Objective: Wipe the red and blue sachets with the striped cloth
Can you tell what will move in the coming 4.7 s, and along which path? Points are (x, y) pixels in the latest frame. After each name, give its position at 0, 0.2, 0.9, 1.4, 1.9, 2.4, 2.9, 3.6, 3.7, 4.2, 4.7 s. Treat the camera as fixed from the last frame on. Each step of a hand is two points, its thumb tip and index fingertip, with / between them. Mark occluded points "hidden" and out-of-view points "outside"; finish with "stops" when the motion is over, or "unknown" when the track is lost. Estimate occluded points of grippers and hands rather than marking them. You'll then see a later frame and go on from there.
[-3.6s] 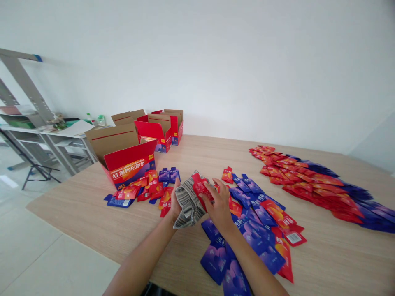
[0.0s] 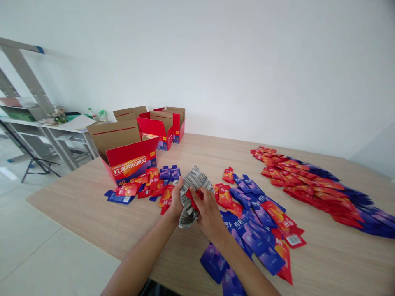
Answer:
striped cloth: (191, 194) (190, 195) (184, 186) (200, 216) (199, 217) (192, 197) (195, 210) (175, 185) (179, 187) (197, 196) hidden
red sachet: (194, 198) (195, 195) (192, 196) (223, 195) (220, 190) (196, 172) (209, 180) (165, 177) (169, 182) stops
red sachet: (225, 197) (225, 197) (225, 197) hidden hidden hidden hidden (223, 194) (222, 197) (227, 188) (200, 187)
left hand: (185, 175)/(197, 175) (186, 175)/(199, 174) (174, 171)/(186, 168) (207, 191)/(216, 187) (209, 196)/(211, 191) (193, 180)/(191, 175) (204, 190)/(205, 185) (168, 174)/(173, 171) (173, 175)/(178, 171) (191, 183)/(198, 182) unknown
right hand: (200, 209)/(189, 189) (202, 204)/(194, 185) (205, 205)/(192, 191) (218, 183)/(217, 187) (222, 182)/(216, 183) (216, 183)/(216, 180) (213, 185)/(211, 185) (218, 199)/(223, 191) (217, 205)/(221, 191) (229, 188)/(227, 191) (207, 193)/(203, 185)

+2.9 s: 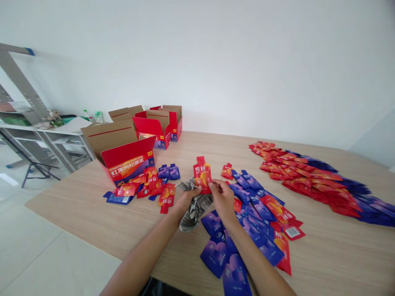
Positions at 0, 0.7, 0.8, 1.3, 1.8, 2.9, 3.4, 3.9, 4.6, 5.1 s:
striped cloth: (194, 207) (174, 183) (178, 185) (195, 194) hidden (188, 187) (193, 204) (183, 187) (190, 201) (185, 188)
red sachet: (202, 177) (159, 176) (162, 181) stops
red sachet: hidden (221, 190) (220, 193) (225, 184) (198, 184) (182, 190) (192, 188) (186, 194) (194, 198) (191, 196)
left hand: (202, 187)/(203, 182) (166, 173)/(171, 170) (171, 174)/(175, 170) (189, 181)/(196, 179) unknown
right hand: (210, 182)/(209, 182) (216, 195)/(221, 187) (216, 202)/(220, 188) (228, 185)/(225, 187) (205, 190)/(201, 183) (191, 206)/(182, 193) (193, 201)/(188, 184) (191, 207)/(184, 193) (195, 211)/(187, 188) (201, 206)/(185, 192)

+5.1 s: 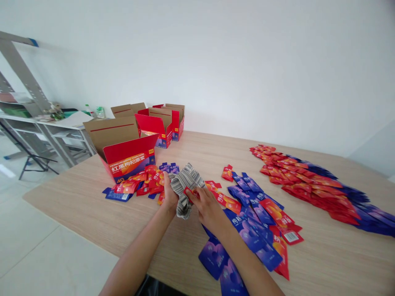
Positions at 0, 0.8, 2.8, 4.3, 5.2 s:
striped cloth: (186, 187) (188, 194) (194, 187) (189, 190) (187, 197)
red sachet: (191, 196) (201, 193) (186, 196) (192, 194) (200, 197)
left hand: (167, 171)/(190, 169) (182, 172)/(199, 174) (172, 175)/(184, 183) (173, 172)/(197, 172) (179, 172)/(201, 174)
right hand: (200, 206)/(185, 191) (200, 191)/(202, 179) (186, 207)/(182, 196) (191, 205)/(186, 189) (206, 189)/(200, 184)

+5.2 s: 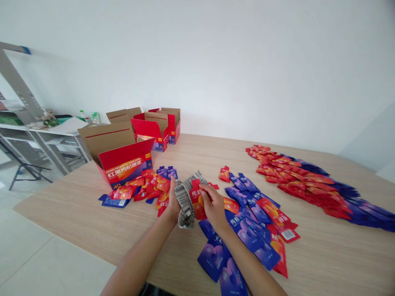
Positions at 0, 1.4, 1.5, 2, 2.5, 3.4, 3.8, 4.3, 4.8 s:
striped cloth: (185, 200) (188, 202) (185, 200) (184, 191) (190, 203) (187, 191) (172, 184) (189, 193) (194, 204)
red sachet: (198, 200) (194, 191) (192, 192) (189, 199) (200, 209) (176, 173) (157, 177) (162, 181) (162, 181)
red sachet: (230, 205) (230, 205) (230, 205) (230, 205) (230, 205) (230, 205) (219, 198) (218, 192) (213, 193)
left hand: (177, 175)/(198, 177) (174, 177)/(198, 179) (171, 175)/(195, 178) (168, 173)/(190, 174) (186, 178)/(201, 181) (182, 179)/(186, 175) (162, 176)/(165, 171) (183, 180)/(187, 176) (189, 181)/(203, 182)
right hand: (204, 191)/(197, 186) (197, 201)/(189, 188) (195, 203)/(190, 186) (188, 213)/(187, 190) (199, 199)/(192, 184) (221, 188)/(220, 184) (218, 200)/(219, 192) (221, 197)/(219, 193) (209, 185)/(210, 177)

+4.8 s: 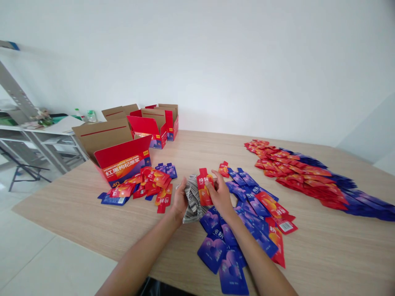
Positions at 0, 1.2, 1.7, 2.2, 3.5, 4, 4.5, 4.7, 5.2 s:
striped cloth: (193, 200) (188, 201) (190, 202) (191, 204) (184, 196) (180, 190) (187, 196) (190, 207) (192, 191)
red sachet: (206, 188) (183, 182) (177, 185) (173, 196) (175, 200) (172, 206) (183, 203) (185, 197) (173, 189)
left hand: (188, 178)/(202, 178) (175, 173)/(198, 173) (178, 175)/(200, 176) (181, 177)/(204, 177) (174, 171)/(197, 173) (162, 169)/(188, 166) (173, 173)/(198, 175) (182, 177)/(207, 180) (168, 174)/(189, 173)
right hand: (208, 180)/(208, 173) (200, 191)/(194, 185) (197, 196)/(190, 186) (189, 207)/(192, 182) (189, 215)/(188, 184) (185, 220)/(180, 192) (182, 221)/(185, 189) (184, 221)/(190, 184) (181, 213)/(181, 188)

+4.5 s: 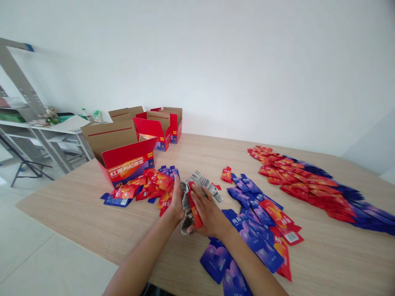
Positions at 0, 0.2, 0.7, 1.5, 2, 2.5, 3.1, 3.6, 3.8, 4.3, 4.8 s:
striped cloth: (191, 200) (194, 212) (197, 195) (190, 206) (190, 206) (186, 203) (191, 203) (192, 191) (189, 189) (193, 186) (189, 186)
red sachet: (196, 208) (200, 203) (188, 194) (200, 181) (200, 181) (196, 184) (191, 190) (187, 192) (187, 193) (190, 195) (187, 199)
left hand: (178, 176)/(203, 179) (187, 181)/(212, 185) (173, 177)/(194, 177) (177, 177)/(200, 180) (179, 177)/(203, 179) (171, 176)/(196, 174) (179, 180)/(200, 179) (170, 176)/(186, 181) (174, 173)/(187, 176) (187, 178)/(193, 179) (178, 174)/(187, 171)
right hand: (186, 226)/(189, 192) (188, 226)/(195, 188) (186, 217)/(186, 192) (202, 197)/(199, 190) (200, 197)/(200, 184) (200, 199)/(195, 185) (190, 208)/(194, 187) (189, 207)/(185, 193) (189, 207)/(185, 196) (191, 207)/(188, 198) (196, 209)/(189, 204)

